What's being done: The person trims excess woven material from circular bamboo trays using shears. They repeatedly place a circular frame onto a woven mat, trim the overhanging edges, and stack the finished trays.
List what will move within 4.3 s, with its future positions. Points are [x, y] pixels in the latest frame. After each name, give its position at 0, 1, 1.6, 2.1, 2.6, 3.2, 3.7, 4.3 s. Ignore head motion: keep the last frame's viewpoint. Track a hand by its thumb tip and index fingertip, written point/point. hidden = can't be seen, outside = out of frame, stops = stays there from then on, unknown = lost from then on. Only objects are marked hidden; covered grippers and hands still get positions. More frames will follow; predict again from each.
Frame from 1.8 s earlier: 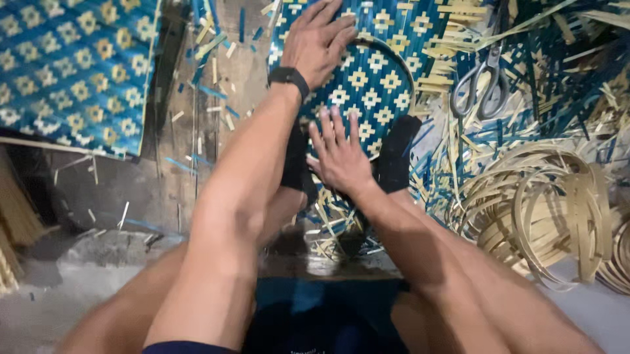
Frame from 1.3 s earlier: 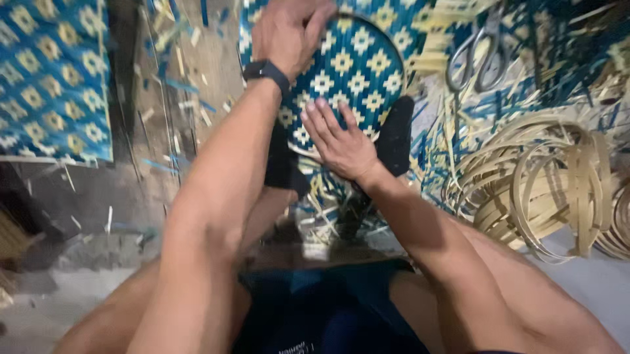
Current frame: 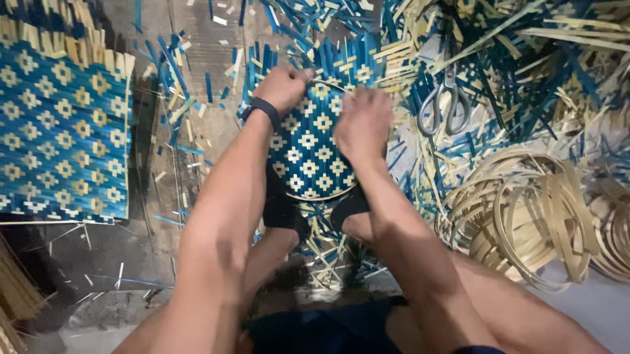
thin bamboo hoop: [321, 141] [320, 137] [319, 140] [326, 133] [315, 155] [310, 138] [308, 144] [308, 145]
round wooden mold with handles: hidden hidden hidden hidden [314, 152] [310, 138] [308, 144] [308, 145]
large metal shears: [448, 90] [448, 90] [448, 90] [448, 90] [447, 115] [444, 161] [376, 159] [388, 143]
left hand: [311, 72]/[300, 85] [261, 93]/[262, 111] [252, 107]/[262, 117] [294, 106]/[278, 95] [297, 203]/[307, 183] [330, 173]/[322, 115] [332, 164]/[316, 112] [334, 160]/[317, 112]
right hand: [345, 92]/[359, 82] [268, 84]/[289, 85] [272, 81]/[286, 79] [479, 114]/[497, 107] [438, 133]/[450, 127] [428, 178]/[444, 177] [392, 177]/[400, 166] [399, 153]/[407, 145]

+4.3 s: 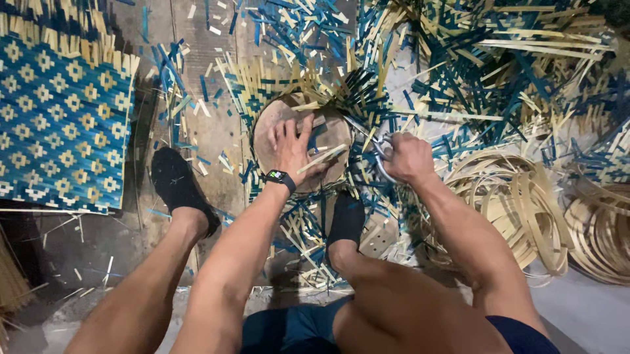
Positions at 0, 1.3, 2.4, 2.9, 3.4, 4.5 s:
large metal shears: [376, 144] [364, 143] [364, 120] [352, 112] [356, 112] [382, 125]
left hand: [327, 159]/[311, 113] [333, 140]/[283, 122] [324, 172]/[319, 119] [315, 161]/[327, 125] [314, 157]/[330, 133] [327, 138]/[291, 116]
right hand: [386, 153]/[393, 145] [369, 142]/[374, 130] [379, 134]/[383, 127] [368, 129]/[379, 106] [374, 123]/[383, 110] [388, 125]/[392, 115]

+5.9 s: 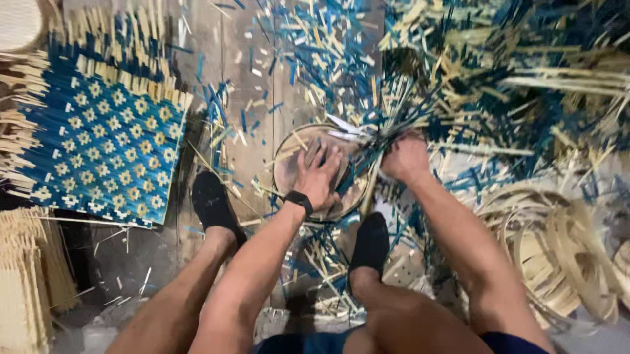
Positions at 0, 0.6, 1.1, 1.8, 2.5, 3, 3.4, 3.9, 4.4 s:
thin bamboo hoop: [323, 172] [317, 174] [337, 185] [335, 184] [327, 169] [344, 174] [304, 157] [236, 15] hidden
blue and cream woven mat: [323, 172] [317, 174] [337, 185] [335, 184] [327, 169] [341, 170] [304, 157] [236, 15] hidden
round wooden mold with handles: [321, 172] [317, 174] [337, 185] [335, 184] [327, 169] [353, 185] [378, 185] [422, 183] [320, 162]
large metal shears: [367, 136] [411, 136] [454, 166] stops
left hand: [335, 198]/[340, 154] [335, 193]/[338, 161] [358, 143]/[357, 136] [302, 157]/[295, 157] [300, 204]/[292, 208] [314, 214]/[303, 191] [255, 164]/[260, 162] [258, 122]/[256, 121] [272, 162]/[261, 155]
right hand: [391, 152]/[399, 149] [407, 136]/[419, 137] [385, 189]/[392, 180] [379, 200]/[381, 198] [371, 189]/[377, 187] [336, 201]/[370, 155] [399, 197]/[396, 170] [451, 210]/[436, 165] [371, 178]/[362, 168]

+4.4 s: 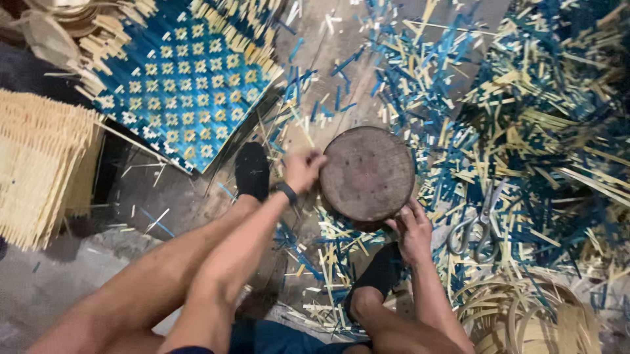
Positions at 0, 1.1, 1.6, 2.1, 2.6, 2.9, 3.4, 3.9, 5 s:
blue and cream woven mat: [185, 84] [375, 172] [373, 166] [381, 163] stops
thin bamboo hoop: hidden hidden hidden outside outside [505, 155] [406, 206] [399, 178] [378, 162]
left hand: [322, 156]/[313, 145] [320, 164]/[301, 143] [329, 168]/[324, 163] [300, 146]/[284, 133] [441, 157]/[459, 158] [373, 119]/[382, 151] [338, 148]/[333, 174] [317, 142]/[322, 167] [320, 149]/[320, 139]
right hand: [411, 209]/[404, 196] [412, 204]/[414, 202] [484, 223]/[514, 222] outside outside [597, 252]/[565, 236] [515, 184]/[489, 204] [503, 185]/[465, 192] [440, 183]/[443, 176]

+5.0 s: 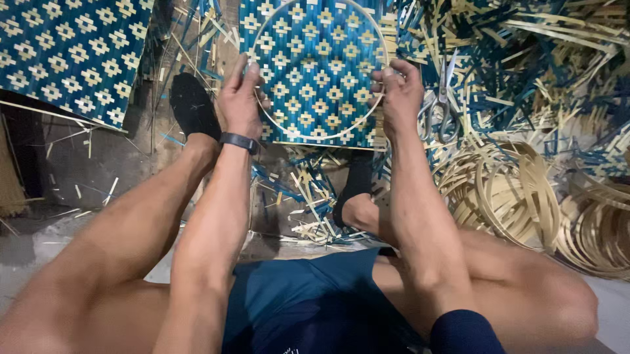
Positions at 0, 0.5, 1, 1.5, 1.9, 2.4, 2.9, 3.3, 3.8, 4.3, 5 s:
blue and cream woven mat: [315, 71] [315, 71] [315, 71] [315, 71] [316, 63] [325, 63] [321, 69] [319, 85] [318, 89] [314, 84] [323, 71]
thin bamboo hoop: [319, 67] [315, 82] [316, 78] [315, 81] [318, 72] [328, 72] [323, 77] [321, 88] [321, 90] [316, 82] [322, 72]
left hand: [252, 69]/[249, 59] [261, 81]/[256, 77] [263, 80]/[255, 73] [263, 83]/[255, 80] [300, 29]/[294, 10] [323, 15]/[321, 7] [326, 26]/[323, 27] [321, 25]/[311, 35] [320, 27]/[308, 19] [278, 42]/[270, 60] [311, 35]/[292, 28]
right hand: [386, 69]/[388, 63] [369, 84]/[372, 76] [369, 81]/[372, 74] [367, 86]/[370, 79] [304, 129]/[312, 77] [293, 136]/[300, 94] [342, 29]/[340, 17] [349, 40]/[358, 34] [353, 22]/[360, 29] [279, 23]/[304, 29] [474, 75]/[489, 71]

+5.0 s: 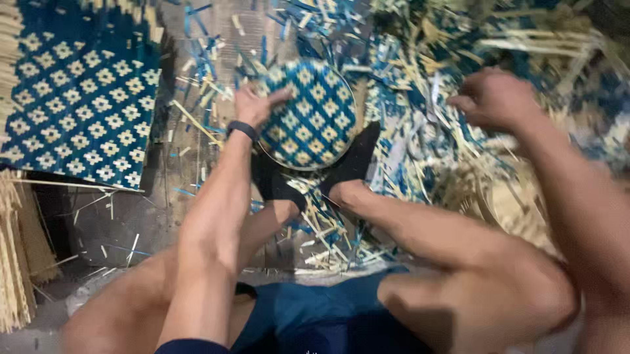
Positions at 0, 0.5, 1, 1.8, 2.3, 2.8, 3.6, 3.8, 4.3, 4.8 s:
round wooden mold with handles: hidden [301, 119] [287, 124] [308, 128] [306, 129] [305, 134] [306, 140] [306, 140] [306, 128] [301, 130]
large metal shears: [438, 116] [415, 127] [416, 170] [360, 147] [361, 130] [368, 129] [358, 120] [343, 109] [354, 115] [366, 128]
blue and cream woven mat: [305, 114] [301, 117] [289, 122] [311, 130] [308, 132] [305, 136] [304, 138] [305, 138] [303, 127] [299, 127]
thin bamboo hoop: [305, 115] [301, 121] [287, 124] [308, 128] [306, 129] [305, 134] [306, 140] [306, 140] [306, 128] [301, 130]
left hand: [289, 85]/[273, 78] [278, 160]/[284, 143] [316, 121]/[271, 101] [333, 139]/[295, 98] [327, 149]/[296, 104] [317, 163]/[309, 110] [295, 171]/[324, 129] [297, 171]/[328, 129] [334, 142]/[309, 103] [322, 154]/[321, 109]
right hand: [451, 103]/[466, 96] [405, 153]/[427, 141] [397, 178]/[406, 180] [361, 152]/[376, 142] [374, 131]/[387, 123] [376, 130]/[383, 120] [373, 123]/[382, 112] [356, 118]/[370, 104] [372, 120]/[375, 113] [375, 121]/[381, 115]

